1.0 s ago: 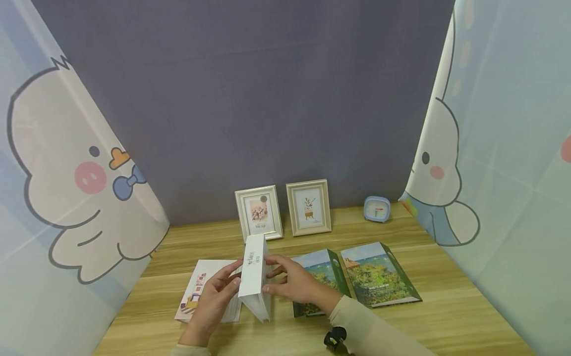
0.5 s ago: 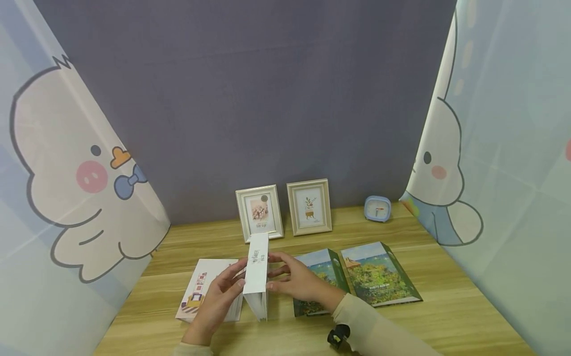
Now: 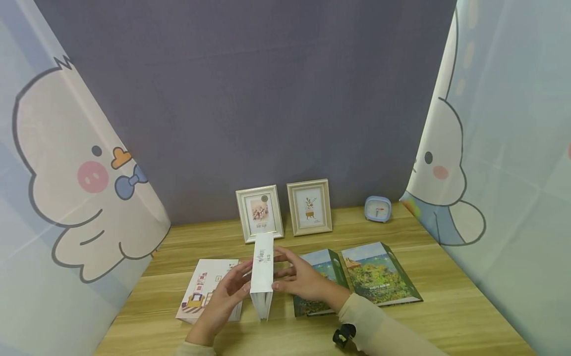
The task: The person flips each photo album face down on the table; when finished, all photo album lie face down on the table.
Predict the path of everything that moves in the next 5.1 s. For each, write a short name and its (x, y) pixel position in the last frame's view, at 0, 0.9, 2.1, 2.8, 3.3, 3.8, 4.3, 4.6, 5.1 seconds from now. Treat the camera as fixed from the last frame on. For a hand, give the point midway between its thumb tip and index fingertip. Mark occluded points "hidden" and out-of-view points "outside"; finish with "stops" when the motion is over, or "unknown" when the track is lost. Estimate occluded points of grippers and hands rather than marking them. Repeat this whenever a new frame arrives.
left hand: (247, 279) (257, 285) (265, 295) (265, 302) (268, 306) (267, 306) (253, 293) (226, 285) (181, 283)
right hand: (270, 270) (277, 271) (282, 273) (282, 283) (283, 286) (284, 287) (280, 275) (269, 275) (247, 282)

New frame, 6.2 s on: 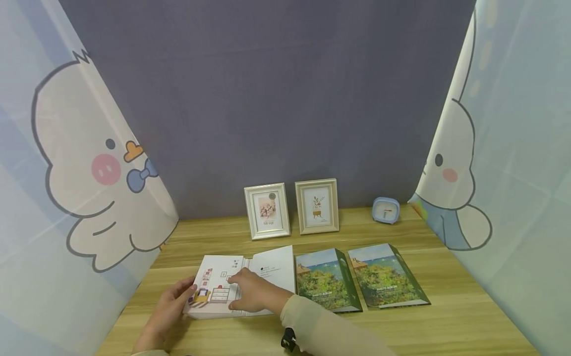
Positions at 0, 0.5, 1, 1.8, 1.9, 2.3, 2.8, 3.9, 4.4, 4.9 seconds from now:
left hand: (189, 287) (189, 290) (189, 288) (186, 280) (185, 280) (186, 280) (191, 283) (197, 285) (198, 283) (203, 284)
right hand: (223, 303) (223, 307) (225, 305) (223, 301) (223, 300) (221, 297) (217, 293) (214, 281) (215, 276) (220, 268)

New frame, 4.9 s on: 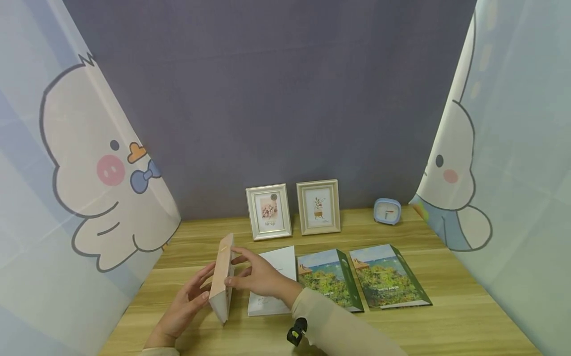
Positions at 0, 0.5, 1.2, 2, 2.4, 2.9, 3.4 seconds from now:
illustrated photo album with peach spine: (222, 277) (226, 278) (231, 282) (226, 286) (223, 288) stops
left hand: (205, 283) (209, 283) (218, 285) (222, 297) (219, 300) (218, 304) (217, 308)
right hand: (223, 268) (229, 270) (236, 276) (235, 293) (233, 294) (234, 303) (236, 301)

